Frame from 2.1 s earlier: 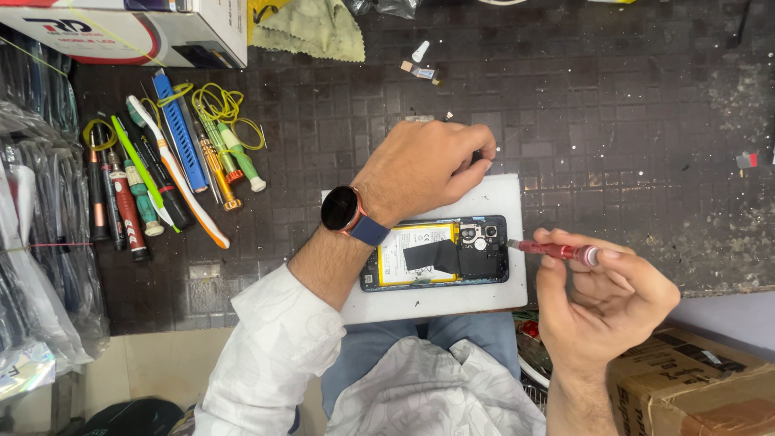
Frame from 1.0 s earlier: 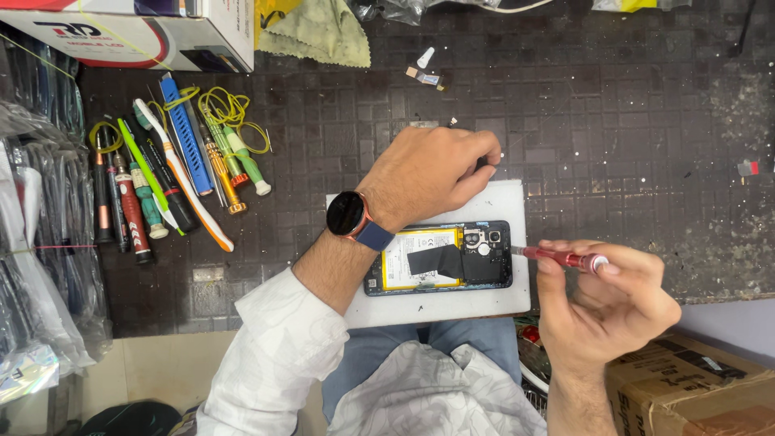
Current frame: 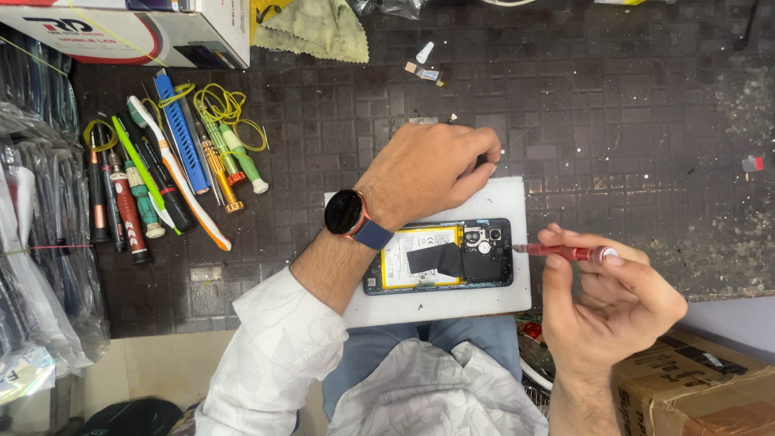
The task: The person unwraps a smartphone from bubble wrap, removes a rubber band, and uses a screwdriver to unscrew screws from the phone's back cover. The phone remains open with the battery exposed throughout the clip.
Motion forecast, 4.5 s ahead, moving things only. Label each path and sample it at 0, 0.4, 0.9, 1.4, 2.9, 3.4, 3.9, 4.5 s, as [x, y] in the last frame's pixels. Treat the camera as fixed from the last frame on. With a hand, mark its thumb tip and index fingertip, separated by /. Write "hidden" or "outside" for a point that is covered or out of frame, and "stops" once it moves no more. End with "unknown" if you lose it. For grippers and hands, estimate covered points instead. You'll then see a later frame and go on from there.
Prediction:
red precision screwdriver: [563, 252] [561, 254] [565, 256] [564, 261] [563, 254] [582, 259] [575, 239] [565, 236]
left hand: [487, 168]/[481, 164] [488, 169]/[482, 164] [489, 169]/[482, 164] [488, 169]/[482, 165] [490, 169]/[481, 164] [506, 209]/[499, 186] [478, 203]/[497, 191] [478, 205]/[494, 188]
right hand: [558, 251]/[616, 261] [547, 252]/[603, 260] [545, 251]/[615, 260] [541, 252]/[612, 267] [544, 252]/[612, 254] [563, 253]/[633, 269] [558, 231]/[623, 241] [537, 230]/[614, 240]

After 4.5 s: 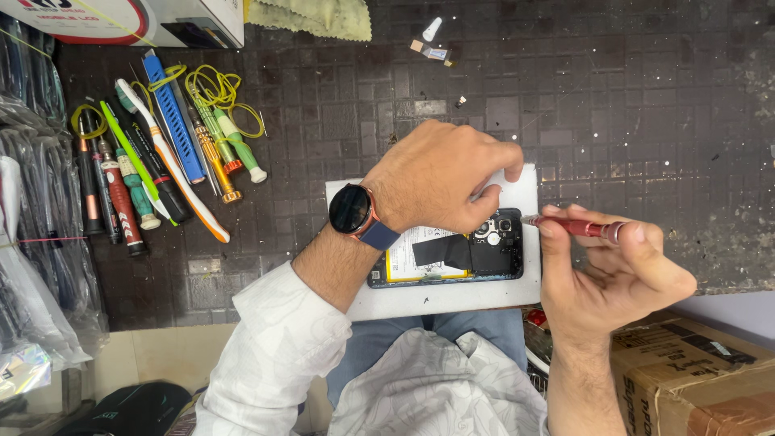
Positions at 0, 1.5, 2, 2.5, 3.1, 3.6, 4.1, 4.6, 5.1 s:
left hand: [485, 193]/[502, 175] [534, 177]/[498, 180] stops
right hand: [547, 220]/[630, 232] [538, 220]/[625, 227] [547, 219]/[618, 229] [549, 223]/[633, 232] [556, 221]/[627, 243] [550, 215]/[633, 228] [559, 213]/[632, 227] [552, 216]/[635, 212] [546, 216]/[632, 214]

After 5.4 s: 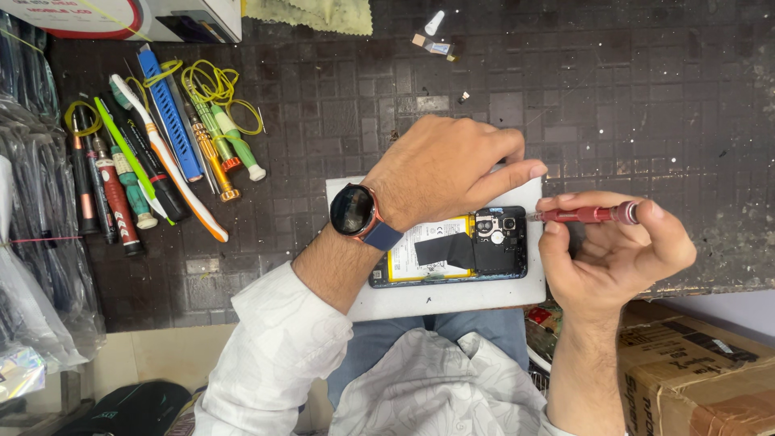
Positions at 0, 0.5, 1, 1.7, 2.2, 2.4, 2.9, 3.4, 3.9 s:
right hand: [552, 214]/[636, 211] [547, 215]/[640, 208] [541, 214]/[635, 213] [546, 210]/[619, 218] [552, 213]/[636, 215] [549, 212]/[636, 214] [543, 219]/[626, 232] [548, 217]/[623, 223] [562, 211]/[640, 219]

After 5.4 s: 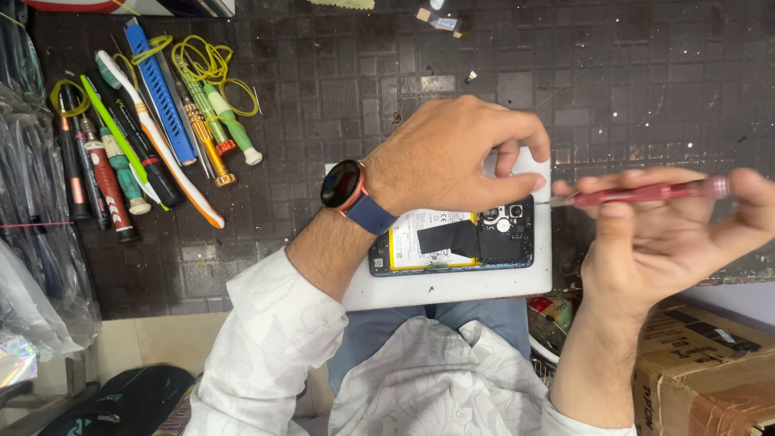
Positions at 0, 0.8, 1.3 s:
red precision screwdriver: [634, 195] [604, 194] [584, 206]
left hand: [537, 186]/[532, 162] [510, 137]/[486, 131] [503, 127]/[486, 119]
right hand: [608, 201]/[715, 192] [587, 191]/[680, 198] [556, 198]/[637, 214]

